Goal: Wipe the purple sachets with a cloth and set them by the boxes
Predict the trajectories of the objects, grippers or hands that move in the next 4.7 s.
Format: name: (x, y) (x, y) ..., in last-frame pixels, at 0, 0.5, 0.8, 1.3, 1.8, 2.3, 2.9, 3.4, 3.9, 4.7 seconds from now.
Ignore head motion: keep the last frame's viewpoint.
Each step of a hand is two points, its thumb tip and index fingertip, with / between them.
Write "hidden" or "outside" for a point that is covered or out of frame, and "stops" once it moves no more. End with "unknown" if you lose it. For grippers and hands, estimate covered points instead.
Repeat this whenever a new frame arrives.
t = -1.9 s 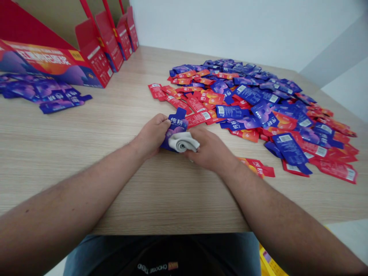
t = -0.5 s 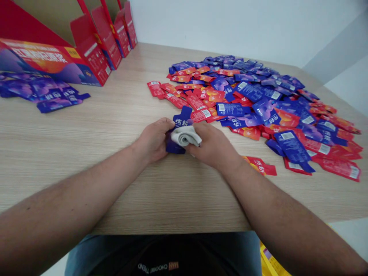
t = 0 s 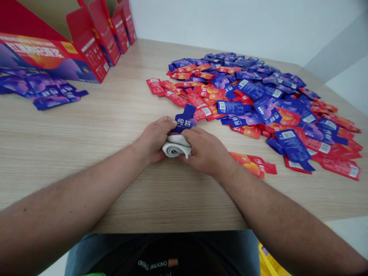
rolled light gray cloth: (176, 147) (192, 128) (203, 119) (206, 116) (178, 144) (179, 146) (219, 107) (215, 112) (207, 117) (214, 114)
purple sachet: (182, 128) (177, 135) (179, 138) (182, 141) (181, 128) (180, 125) (183, 135) (169, 135) (168, 149) (180, 175)
left hand: (178, 124)/(175, 124) (176, 123)/(173, 123) (181, 127)/(176, 126) (183, 131)/(180, 130) (178, 125)/(174, 125) (176, 121)/(173, 120) (181, 124)/(192, 123) (170, 116)/(179, 120) (171, 119)/(174, 121) (190, 138)/(178, 135)
right hand: (182, 148)/(184, 140) (186, 138)/(188, 131) (191, 128)/(194, 120) (193, 126)/(194, 117) (180, 147)/(182, 140) (182, 145)/(183, 136) (204, 113)/(207, 104) (201, 116)/(204, 108) (194, 122)/(196, 113) (197, 118)/(202, 110)

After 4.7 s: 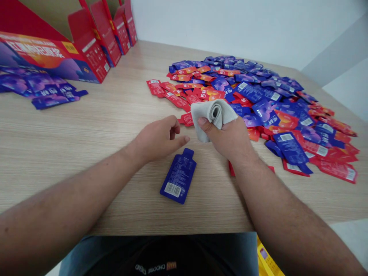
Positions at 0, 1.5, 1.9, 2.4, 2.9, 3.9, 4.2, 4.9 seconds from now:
rolled light gray cloth: (213, 116) (214, 117) (186, 144) (189, 140) (187, 142) (190, 145) (193, 138) (199, 126)
purple sachet: (179, 176) (179, 159) (179, 153) (179, 151) (180, 149) (177, 148) (178, 150) (180, 153)
left hand: (189, 139)/(177, 136) (184, 141)/(181, 145) (180, 133)/(177, 135) (179, 132)/(176, 133) (177, 132)/(175, 131) (177, 132)/(175, 131) (179, 133)/(177, 132) (182, 138)/(178, 137)
right hand: (196, 120)/(201, 112) (198, 123)/(201, 113) (186, 146)/(188, 140) (185, 145)/(186, 139) (183, 155)/(182, 148) (186, 155)/(184, 146) (188, 144)/(188, 135) (190, 135)/(190, 126)

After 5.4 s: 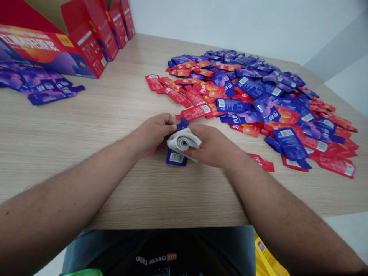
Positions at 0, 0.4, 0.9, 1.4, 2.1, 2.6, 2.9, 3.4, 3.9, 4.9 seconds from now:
rolled light gray cloth: (183, 142) (187, 136) (184, 149) (195, 128) (206, 113) (197, 124) (193, 126) (178, 138) (173, 138) (169, 141)
purple sachet: (178, 149) (179, 145) (178, 129) (179, 148) (180, 141) (113, 101) hidden hidden hidden hidden
purple sachet: (232, 105) (232, 105) (232, 105) (232, 105) (232, 105) (232, 105) (232, 105) (232, 105) (236, 105) (177, 94)
left hand: (179, 129)/(174, 127) (177, 128)/(174, 125) (173, 124)/(172, 122) (180, 131)/(176, 128) (176, 127)/(173, 125) (99, 86)/(94, 89) (1, 46)/(9, 47) (137, 106)/(140, 104) (229, 103)/(230, 102) (172, 89)/(168, 90)
right hand: (183, 146)/(184, 138) (182, 148)/(183, 141) (183, 157)/(181, 150) (188, 131)/(188, 122) (196, 120)/(200, 115) (192, 127)/(194, 124) (188, 130)/(191, 129) (180, 146)/(180, 139) (176, 146)/(176, 134) (172, 148)/(174, 138)

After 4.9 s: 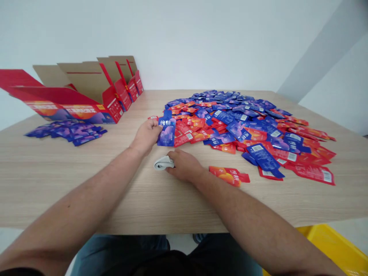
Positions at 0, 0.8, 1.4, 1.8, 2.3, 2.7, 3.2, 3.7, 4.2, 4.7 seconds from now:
rolled light gray cloth: (164, 163) (178, 162) (180, 158) (180, 157) (179, 161) (184, 151) (187, 149) (184, 153) (178, 164) (179, 158)
purple sachet: (167, 130) (168, 148) (170, 158) (170, 163) (169, 166) (171, 166) (168, 168) (168, 170) (171, 162) (172, 154)
left hand: (163, 127)/(161, 128) (164, 144)/(164, 147) (170, 152)/(167, 152) (171, 154)/(168, 154) (171, 156)/(168, 155) (171, 156)/(167, 156) (171, 159)/(167, 158) (172, 160)/(167, 159) (172, 154)/(168, 154) (170, 151)/(166, 151)
right hand: (166, 168)/(168, 161) (178, 166)/(174, 161) (182, 164)/(176, 156) (181, 164)/(175, 157) (181, 165)/(176, 158) (183, 157)/(179, 151) (183, 153)/(182, 149) (181, 155)/(181, 150) (179, 167)/(175, 160) (178, 166)/(175, 158)

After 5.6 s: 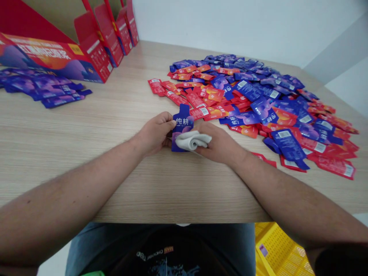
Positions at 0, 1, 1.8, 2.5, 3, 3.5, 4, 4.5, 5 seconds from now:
rolled light gray cloth: (193, 141) (206, 121) (197, 132) (196, 140) (203, 130) (192, 142) (187, 158) (202, 130) (185, 150)
purple sachet: (183, 128) (185, 145) (181, 143) (189, 137) (190, 140) (186, 129) (187, 130) (185, 137) (184, 129)
left hand: (179, 125)/(174, 124) (186, 135)/(181, 135) (192, 137)/(189, 131) (187, 131)/(181, 134) (190, 134)/(183, 133) (183, 130)/(183, 127) (181, 129)/(180, 127) stops
right hand: (193, 148)/(188, 139) (198, 130)/(197, 125) (189, 137)/(186, 130) (193, 142)/(193, 134) (196, 138)/(196, 131) (194, 150)/(190, 142) (194, 155)/(188, 147) (194, 141)/(193, 133) (190, 153)/(187, 145)

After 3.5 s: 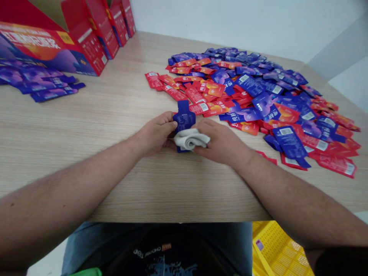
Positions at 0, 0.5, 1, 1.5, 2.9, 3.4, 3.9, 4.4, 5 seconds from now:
rolled light gray cloth: (191, 140) (185, 156) (201, 126) (183, 148) (200, 127) (201, 127) (181, 167) (201, 127) (207, 118)
purple sachet: (185, 125) (185, 127) (183, 134) (183, 125) (184, 146) (184, 142) (185, 133) (183, 139) (184, 144)
left hand: (181, 127)/(181, 123) (179, 126)/(178, 123) (181, 127)/(175, 125) (181, 127)/(177, 125) (187, 135)/(183, 135) (186, 133)/(182, 131) (183, 130)/(180, 127) (183, 131)/(179, 129) (185, 135)/(182, 134)
right hand: (192, 148)/(189, 139) (193, 153)/(187, 144) (192, 138)/(191, 130) (189, 151)/(185, 142) (195, 134)/(196, 127) (191, 138)/(192, 130) (190, 161)/(184, 153) (192, 137)/(192, 128) (195, 127)/(193, 118)

